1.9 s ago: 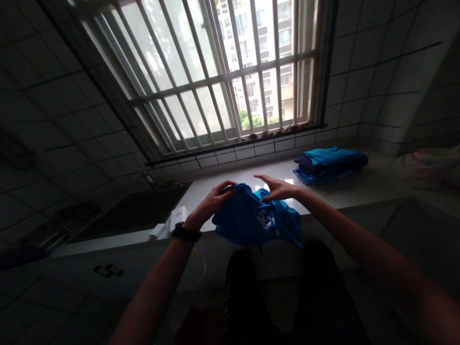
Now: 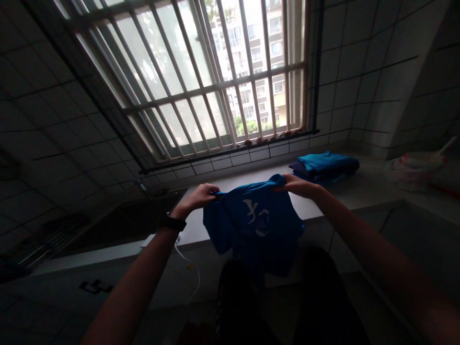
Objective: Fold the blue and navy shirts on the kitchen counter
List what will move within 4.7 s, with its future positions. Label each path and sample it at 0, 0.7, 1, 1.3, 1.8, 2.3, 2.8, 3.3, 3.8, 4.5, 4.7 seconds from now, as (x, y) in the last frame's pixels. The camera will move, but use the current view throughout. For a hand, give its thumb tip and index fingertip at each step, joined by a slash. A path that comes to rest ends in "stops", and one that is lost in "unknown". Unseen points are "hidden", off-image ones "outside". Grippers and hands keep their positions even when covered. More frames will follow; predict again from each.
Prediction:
blue T-shirt with white print: (255, 222) (255, 224) (254, 225) (257, 233) (279, 209) (247, 216) (252, 218) (248, 218) stops
right hand: (272, 189)/(274, 188) (287, 181)/(289, 181) (282, 186)/(280, 186) (251, 185)/(247, 176) unknown

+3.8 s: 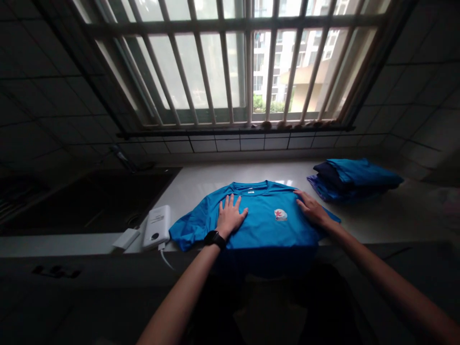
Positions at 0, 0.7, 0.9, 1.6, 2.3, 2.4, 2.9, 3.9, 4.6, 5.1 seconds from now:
blue T-shirt with white print: (255, 222) (254, 223) (254, 224) (253, 222) (249, 226) (249, 226) (248, 225) (257, 225) (256, 224) (253, 209)
left hand: (246, 209)/(239, 197) (245, 208)/(239, 197) (245, 208)/(239, 197) (246, 208)/(240, 197) (223, 197)/(227, 194) (213, 198)/(216, 197) unknown
right hand: (298, 200)/(292, 192) (301, 184)/(297, 184) (284, 196)/(277, 189) (281, 201)/(283, 192) (271, 203)/(275, 192) (271, 203)/(276, 192) (271, 204)/(275, 193) (270, 205)/(273, 194) (276, 190)/(277, 177) (276, 152)/(274, 148)

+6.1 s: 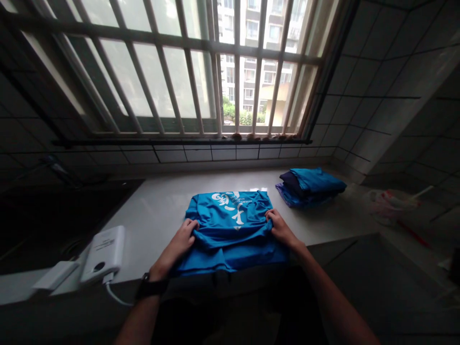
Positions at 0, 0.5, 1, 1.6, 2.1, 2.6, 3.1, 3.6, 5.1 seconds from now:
blue T-shirt with white print: (231, 230) (231, 232) (230, 230) (228, 225) (237, 229) (242, 233) (246, 232) (251, 238) (232, 233)
left hand: (192, 238)/(199, 233) (170, 262)/(182, 254) (198, 250)/(198, 235) (205, 245)/(204, 234) (225, 275)/(222, 253) (197, 277)/(215, 262) (203, 230)/(209, 229) (201, 254)/(225, 255) (218, 254)/(212, 241)
right hand: (272, 227)/(268, 224) (291, 251)/(277, 239) (267, 244)/(263, 229) (242, 244)/(238, 229) (262, 233)/(257, 231) (260, 264)/(246, 257) (280, 221)/(271, 218) (257, 292)/(247, 332) (250, 231)/(244, 222)

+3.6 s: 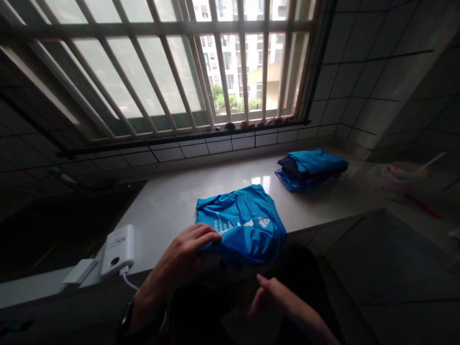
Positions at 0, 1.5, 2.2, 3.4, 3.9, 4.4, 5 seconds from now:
blue T-shirt with white print: (241, 224) (230, 222) (234, 223) (221, 215) (174, 203) (175, 201) (171, 206)
left hand: (199, 244)/(221, 243) (220, 243)/(215, 232) (201, 255)/(216, 245) (203, 212)/(201, 202) (180, 208)/(171, 203) (187, 204)/(181, 201) (220, 227)/(218, 224)
right hand: (257, 274)/(251, 308) (251, 219)/(244, 211) (249, 250)/(237, 245) (257, 206)/(253, 203) stops

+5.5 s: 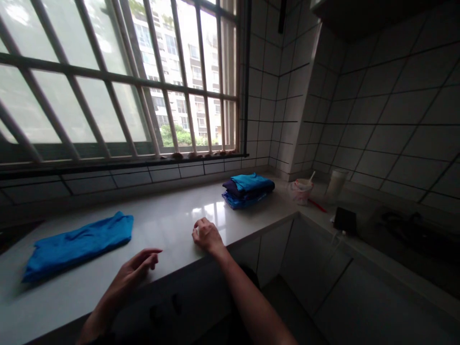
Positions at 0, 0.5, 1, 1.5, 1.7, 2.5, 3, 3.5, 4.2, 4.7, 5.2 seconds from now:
blue T-shirt with white print: (251, 182) (251, 182) (251, 182) (250, 181) (235, 180) (188, 249) stops
left hand: (159, 256)/(160, 255) (159, 256)/(163, 255) (160, 257)/(163, 256) (158, 257)/(163, 256) (158, 256)/(164, 255) (151, 249)/(154, 239) (160, 257)/(157, 241) (162, 265)/(161, 248) (164, 265)/(159, 253) (155, 256)/(158, 251) (150, 260)/(151, 250)
right hand: (194, 230)/(193, 229) (194, 231)/(193, 231) (203, 212)/(202, 213) (233, 179)/(237, 175) (224, 169)/(225, 172) (187, 234)/(187, 221) (203, 214)/(201, 211) (188, 240)/(185, 237) (196, 237)/(194, 232) (199, 240)/(193, 232) (202, 232)/(196, 231)

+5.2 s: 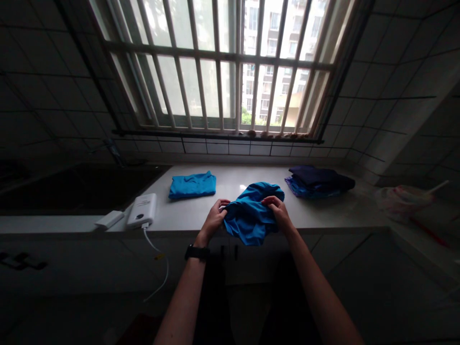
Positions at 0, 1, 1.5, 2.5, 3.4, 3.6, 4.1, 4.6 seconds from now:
blue T-shirt with white print: (252, 211) (252, 211) (255, 215) (245, 210) (259, 210) (261, 210) (266, 210) (284, 245)
left hand: (228, 211)/(229, 203) (234, 207)/(230, 207) (235, 202)/(235, 204) (230, 176)/(227, 182) (233, 191)/(234, 195) (226, 186)/(229, 188) (258, 207)/(261, 206) (246, 219)/(244, 227)
right hand: (268, 205)/(262, 202) (250, 219)/(250, 206) (271, 189)/(269, 196) (275, 189)/(267, 198) (313, 170)/(310, 181) (312, 172)/(311, 179) (267, 202)/(248, 209) (276, 197)/(267, 202)

